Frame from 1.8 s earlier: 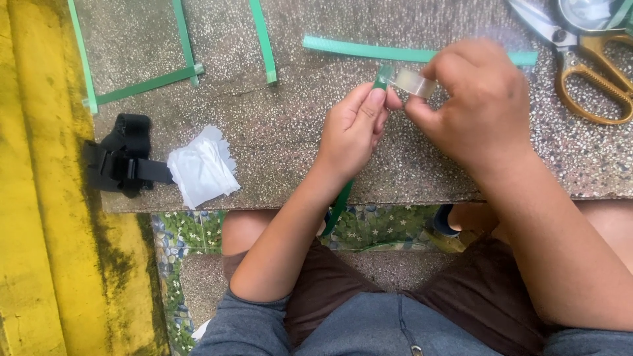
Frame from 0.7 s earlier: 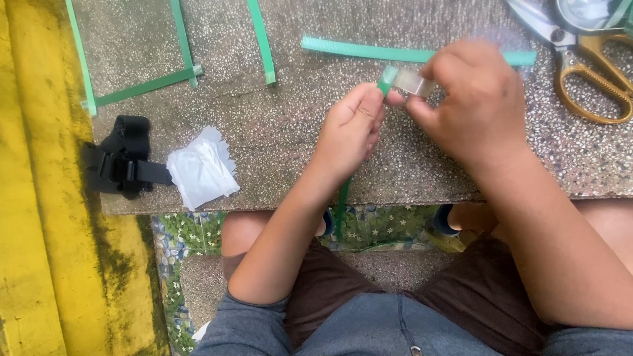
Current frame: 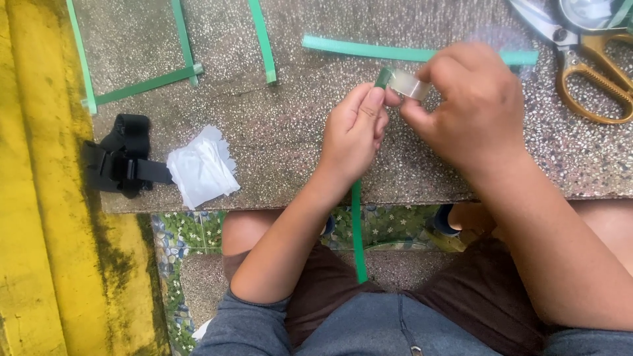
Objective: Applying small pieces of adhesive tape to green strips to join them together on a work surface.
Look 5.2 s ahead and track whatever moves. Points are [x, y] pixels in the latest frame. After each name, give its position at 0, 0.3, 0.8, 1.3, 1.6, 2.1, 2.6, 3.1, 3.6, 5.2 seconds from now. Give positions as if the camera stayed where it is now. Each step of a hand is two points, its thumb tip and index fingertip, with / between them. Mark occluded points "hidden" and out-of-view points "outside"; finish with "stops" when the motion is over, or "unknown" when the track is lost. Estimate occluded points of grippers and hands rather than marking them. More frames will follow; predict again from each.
green plastic strip: [357, 185] [356, 183] [355, 182] [347, 182] [324, 177] [316, 187] [297, 126] [273, 121] [277, 118] [296, 154]
roll of clear tape: [409, 85] [410, 84] [412, 84] [414, 86] [372, 78] [400, 96] [396, 111] [391, 108] [394, 120] [398, 97]
gold-handled scissors: [580, 55] [580, 55] [580, 55] [580, 55] [580, 55] [592, 45] [591, 46] [504, 100] [480, 102] [572, 51]
left hand: [378, 92]/[396, 106] [379, 92]/[396, 106] [381, 92]/[396, 107] [383, 95]/[396, 115] [366, 94]/[372, 118] [374, 101]/[373, 122] [374, 104]/[371, 126] [374, 98]/[355, 120] [370, 105]/[367, 122] [404, 114]/[379, 96]
right hand: [393, 86]/[430, 89] [393, 86]/[430, 88] [393, 86]/[433, 90] [413, 86]/[430, 90] [431, 102]/[441, 48] [593, 86]/outside [605, 78]/[619, 59] [519, 120]/[533, 70] [501, 119]/[508, 81] [568, 78]/[611, 52]

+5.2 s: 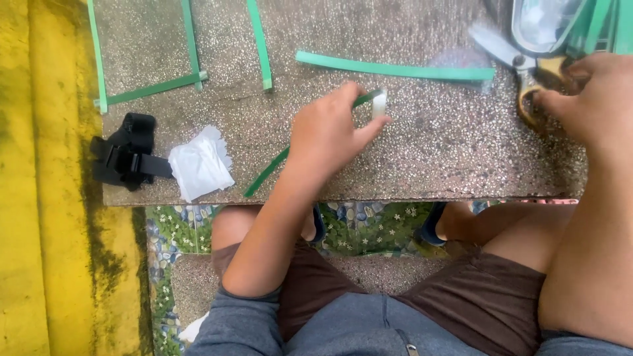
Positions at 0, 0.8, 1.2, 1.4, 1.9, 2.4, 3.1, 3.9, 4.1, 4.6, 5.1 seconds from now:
green plastic strip: [287, 152] [296, 133] [290, 132] [283, 134] [294, 135] [303, 133] [313, 144] [307, 134] [315, 141] [329, 150] [335, 154]
roll of clear tape: [379, 105] [409, 35] stops
gold-handled scissors: [532, 72] [518, 74] stops
left hand: [383, 119]/[363, 103] [348, 102]/[356, 101] [332, 88]/[345, 94] [324, 85]/[337, 90] [338, 94]/[350, 98] [356, 104]/[362, 99] [358, 108]/[369, 122] [357, 107]/[363, 107] [364, 113]/[370, 118] [370, 115]/[380, 125] [375, 119]/[384, 128]
right hand: [532, 95]/[567, 74] [380, 98]/[374, 93] unknown

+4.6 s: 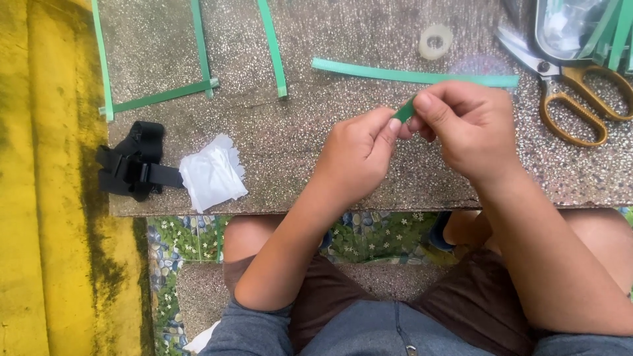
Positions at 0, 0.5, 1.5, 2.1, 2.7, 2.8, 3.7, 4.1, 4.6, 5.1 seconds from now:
green plastic strip: [351, 160] [357, 164] [361, 167] [367, 169] [374, 178] [374, 178] [383, 187] [385, 192] [380, 191] [378, 178]
left hand: [395, 125]/[404, 134] [400, 128]/[408, 137] [401, 126]/[403, 145] [401, 123]/[411, 149] [404, 122]/[414, 150] [407, 123]/[416, 148] [411, 120]/[423, 150] [403, 120]/[423, 135] [409, 122]/[415, 144] [411, 125]/[422, 139]
right hand: [416, 99]/[411, 115] [414, 100]/[414, 118] [410, 102]/[420, 124] [411, 103]/[418, 122] [417, 104]/[405, 111] [421, 97]/[409, 114] [420, 93]/[407, 112] [425, 103]/[413, 81] [414, 109]/[415, 94] [417, 99]/[418, 100]

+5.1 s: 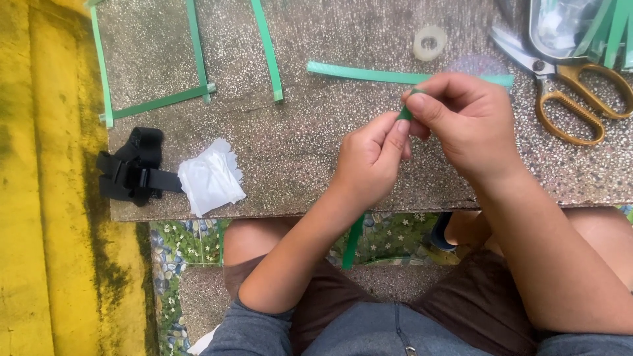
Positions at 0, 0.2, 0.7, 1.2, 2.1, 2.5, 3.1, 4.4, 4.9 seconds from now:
green plastic strip: [373, 180] [371, 176] [418, 129] [385, 88] [327, 141] [347, 156] [355, 166] [362, 165] [363, 163]
roll of clear tape: [429, 43] [429, 43] [429, 43] [429, 43] [429, 43] [429, 43] [394, 80] [389, 99] [389, 93]
left hand: [405, 127]/[417, 140] [403, 127]/[415, 137] [413, 138]/[434, 131] [278, 93]/[282, 87] [283, 62]/[304, 65] [327, 73]/[347, 65] [376, 93]/[377, 68] [388, 96]/[388, 83] [385, 97]/[384, 82]
right hand: [410, 100]/[411, 102] [411, 102]/[419, 102] [491, 42]/[497, 62] [517, 83]/[505, 91] [553, 17]/[533, 20] [440, 47]/[447, 31] [405, 95]/[406, 87] [388, 113]/[403, 89] [394, 105]/[400, 79]

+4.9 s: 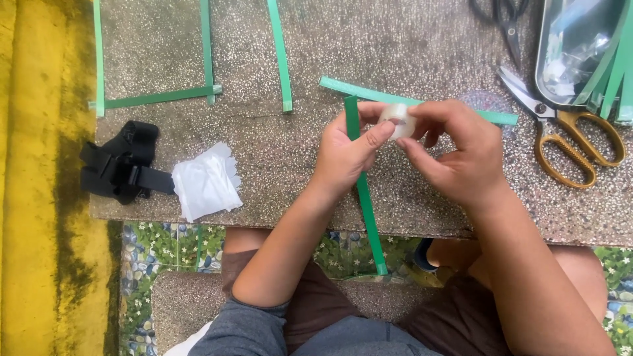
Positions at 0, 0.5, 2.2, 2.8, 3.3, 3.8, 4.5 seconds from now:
roll of clear tape: [397, 122] [400, 128] [403, 132] stops
left hand: [390, 124]/[390, 109] [395, 128]/[392, 113] [393, 122]/[396, 107] [394, 124]/[396, 110] [393, 125]/[397, 112] [394, 126]/[398, 113] [398, 126]/[403, 114]
right hand: [398, 133]/[408, 109] [392, 140]/[405, 111] [390, 147]/[415, 125] [393, 153]/[423, 140] [392, 152]/[422, 139] [394, 151]/[422, 145] [390, 151]/[421, 132]

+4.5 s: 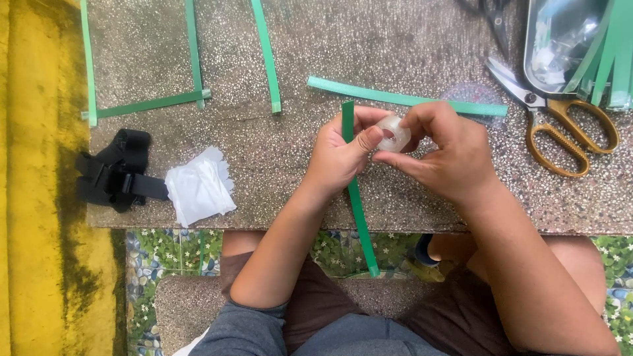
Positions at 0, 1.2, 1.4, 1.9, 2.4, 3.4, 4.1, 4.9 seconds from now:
green plastic strip: [354, 191] [354, 191] [354, 191] [354, 191] [354, 191] [354, 190] [347, 192] [344, 200]
roll of clear tape: [392, 133] [391, 132] [390, 132] [391, 132] [391, 131] [390, 130] [400, 118] [396, 124]
left hand: [384, 123]/[389, 110] [383, 122]/[387, 108] [383, 122]/[387, 107] [383, 123]/[386, 107] [382, 123]/[385, 106] [380, 121]/[384, 107] [382, 130]/[377, 120] [378, 133]/[380, 137]
right hand: [378, 148]/[407, 128] [380, 147]/[411, 129] [380, 147]/[412, 129] [382, 148]/[416, 128] [377, 147]/[409, 128] [380, 147]/[404, 145] [410, 113]/[406, 119] [405, 116]/[396, 127]

